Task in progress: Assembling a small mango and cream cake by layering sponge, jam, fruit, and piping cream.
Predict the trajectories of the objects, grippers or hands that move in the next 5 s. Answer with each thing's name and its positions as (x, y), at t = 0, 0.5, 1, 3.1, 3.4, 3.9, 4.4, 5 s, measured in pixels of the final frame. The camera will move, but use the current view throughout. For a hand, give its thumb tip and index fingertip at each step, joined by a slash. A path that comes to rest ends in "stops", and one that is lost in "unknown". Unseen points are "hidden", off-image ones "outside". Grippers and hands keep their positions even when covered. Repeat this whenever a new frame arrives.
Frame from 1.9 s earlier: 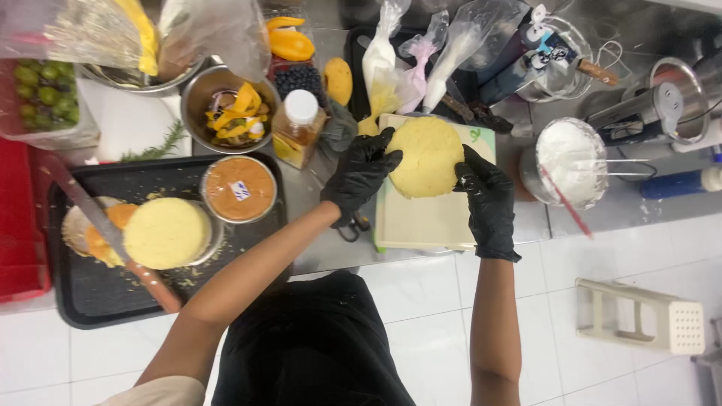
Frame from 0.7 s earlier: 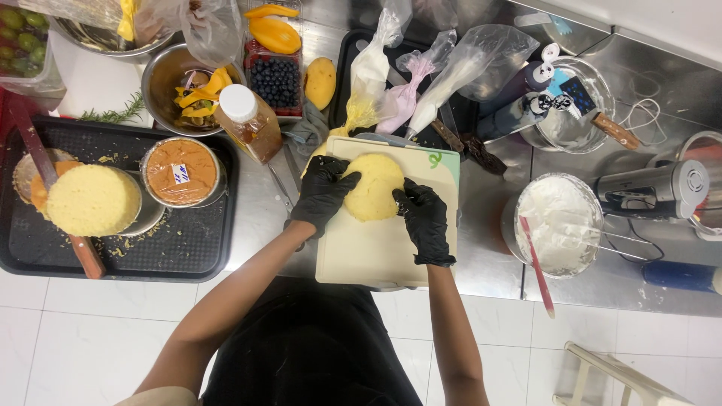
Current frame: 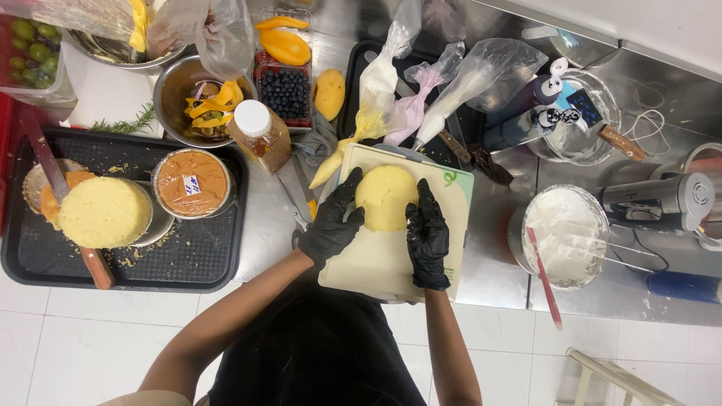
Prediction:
round sponge cake slice: (387, 198) (390, 191) (403, 189) (436, 256) stops
cream and green square board: (395, 223) (395, 223) (395, 223) (392, 233) (398, 236) (395, 238) (389, 233) (388, 214)
grey cake turntable: hidden (387, 219) (387, 219) (386, 229) (390, 227) (395, 231) (389, 231) (390, 220)
large piping bag of white cream: (468, 88) (468, 88) (468, 88) (560, 84) (592, 198) (561, 282) (548, 298) (531, 317)
left hand: (361, 212)/(359, 173) (372, 213)/(369, 185) (420, 226)/(430, 183) (322, 243)/(331, 225) (286, 200)/(318, 206) (292, 209)/(320, 229) (303, 226)/(333, 232) (289, 221)/(323, 231)
right hand: (411, 210)/(421, 186) (414, 210)/(423, 187) (428, 213)/(435, 191) (565, 99)/(545, 85) (604, 182)/(584, 163) (555, 267)/(541, 259) (525, 273)/(511, 269) (500, 297)/(497, 296)

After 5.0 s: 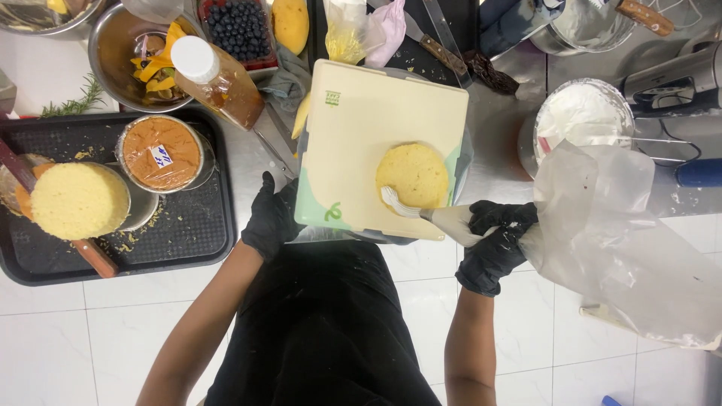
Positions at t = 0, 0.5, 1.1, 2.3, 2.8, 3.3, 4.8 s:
cream and green square board: (382, 150) (382, 151) (389, 158) (385, 172) (381, 172) (380, 175) (364, 181)
large piping bag of white cream: (553, 231) (545, 221) (534, 177) (663, 155) (563, 197) (625, 99) outside
bottle of mango jam: (222, 88) (222, 88) (222, 88) (222, 88) (222, 88) (222, 88) (241, 129)
white bottle cap: (194, 59) (194, 59) (194, 59) (194, 59) (194, 59) (194, 59) (298, 107)
left hand: (271, 174)/(312, 180) (265, 171)/(309, 177) (262, 172)/(300, 179) (262, 164)/(299, 176) (275, 181)/(308, 191) (277, 205)/(277, 182) (223, 175)/(131, 92)
right hand: (515, 216)/(512, 216) (496, 201)/(491, 207) (481, 162)/(469, 170) (720, 183)/(705, 134) (508, 181)/(503, 173) (586, 86)/(595, 76) (242, 136)/(272, 85)

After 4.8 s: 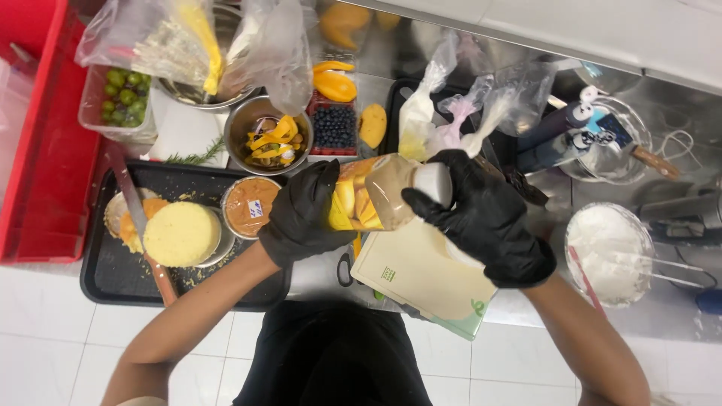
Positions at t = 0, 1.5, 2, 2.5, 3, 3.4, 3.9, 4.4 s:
bottle of mango jam: (372, 195) (419, 284) (383, 285) (397, 290) (421, 210) (424, 180) (420, 183) (427, 186)
white bottle cap: (432, 186) (502, 249) (504, 250) (548, 293) (590, 290) (586, 309) (583, 310) (577, 309)
left hand: (361, 226)/(335, 165) (418, 293)/(420, 256) (364, 271)/(384, 262) (396, 281)/(420, 266) (424, 236)/(441, 189) (435, 211)/(468, 187) (431, 208)/(462, 187) (435, 216)/(464, 187)
right hand: (409, 200)/(431, 172) (501, 227)/(490, 228) (518, 281)/(501, 225) (532, 308)/(543, 260) (587, 302)/(617, 266) (595, 318)/(605, 285) (592, 317)/(599, 285) (586, 318)/(592, 286)

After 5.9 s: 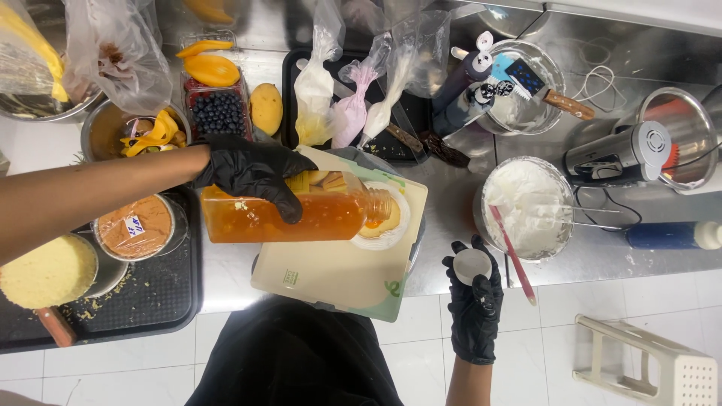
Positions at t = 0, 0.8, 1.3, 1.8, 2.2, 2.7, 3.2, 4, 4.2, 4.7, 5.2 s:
cream and green square board: (341, 233) (341, 233) (341, 233) (341, 233) (341, 233) (341, 233) (341, 233) (354, 230) (351, 231) (355, 233) (360, 221)
grey cake turntable: (343, 228) (343, 228) (343, 228) (343, 228) (343, 228) (343, 228) (343, 228) (356, 225) (352, 224) (356, 230) (363, 230)
bottle of mango jam: (293, 208) (326, 233) (237, 235) (228, 202) (218, 191) (214, 183) stops
white bottle cap: (472, 266) (442, 212) (222, 223) (212, 188) (196, 181) (191, 171) stops
yellow-handled knife: hidden hidden hidden (251, 241) (251, 241) (261, 226) (231, 257) (426, 243) (414, 242) (418, 259) (399, 273)
left hand: (294, 223)/(313, 181) (301, 244)/(351, 211) (240, 284)/(241, 202) (253, 225)/(206, 197) (236, 210)/(186, 182) (283, 227)/(268, 225) (252, 259)/(245, 247) (255, 257)/(271, 252) (233, 226)/(276, 236) (270, 247)/(295, 255) (274, 244)/(301, 243)
right hand: (479, 275)/(479, 242) (456, 236)/(464, 186) (293, 250)/(263, 191) (222, 171)/(239, 171) (267, 242)/(266, 230) (294, 291)/(282, 289) (293, 297)/(285, 280) (442, 285)/(446, 257) (431, 279)/(432, 260) (455, 300)/(446, 286) (425, 307)/(427, 294)

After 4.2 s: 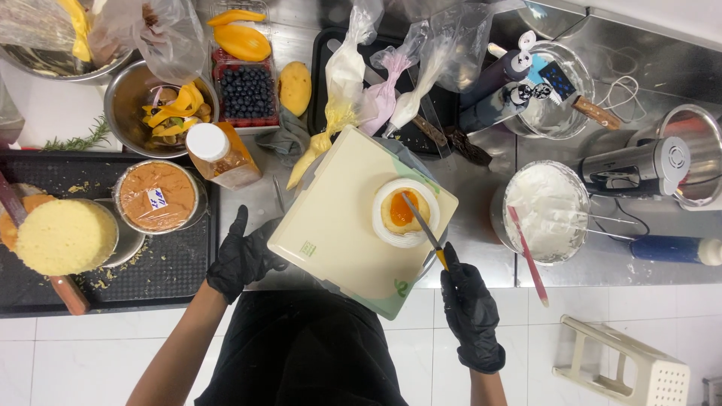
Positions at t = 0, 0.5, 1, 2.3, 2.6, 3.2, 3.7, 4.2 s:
cream and green square board: (363, 222) (365, 223) (371, 213) (382, 219) (382, 224) stops
grey cake turntable: (364, 215) (365, 221) (372, 221) (377, 223) (377, 224) (379, 224) stops
yellow-handled knife: (433, 240) (432, 256) (412, 268) (387, 276) (400, 260) (400, 251) (428, 246) (208, 269)
left hand: (247, 208)/(288, 221) (279, 231)/(303, 241) (284, 229)/(310, 230) (273, 211)/(311, 232) (263, 203)/(296, 218) (266, 202)/(303, 218) (277, 219)/(298, 218) (33, 268)/outside
right hand: (445, 278)/(448, 259) (465, 299)/(457, 285) (435, 304)/(437, 291) (408, 305)/(404, 293) (426, 302)/(427, 284) (426, 287)/(430, 269) (439, 283)/(442, 266) (264, 289)/(251, 260)

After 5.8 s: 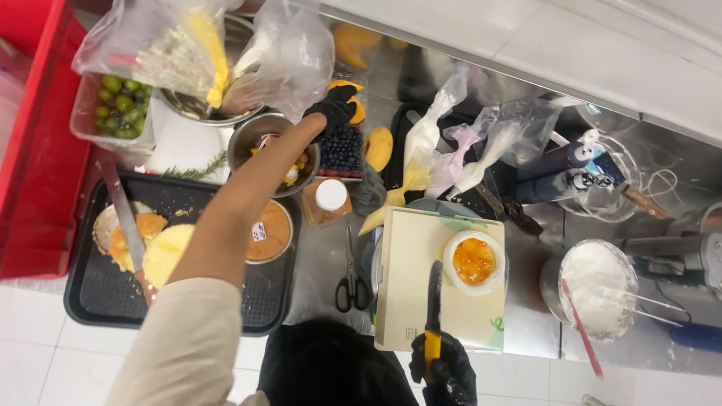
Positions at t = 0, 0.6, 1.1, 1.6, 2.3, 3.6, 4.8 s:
yellow-handled knife: (433, 321) hidden hidden (483, 361) (511, 328) (521, 314) (510, 325)
narrow mango slice: (346, 85) (363, 89) (369, 87) (404, 71) (496, 327) (513, 321) (523, 312)
left hand: (353, 105)/(353, 93) (363, 92)/(361, 82) (359, 94)/(355, 90) (392, 75)/(398, 80) (476, 312)/(487, 311) (493, 307)/(495, 299) (500, 317)/(506, 295)

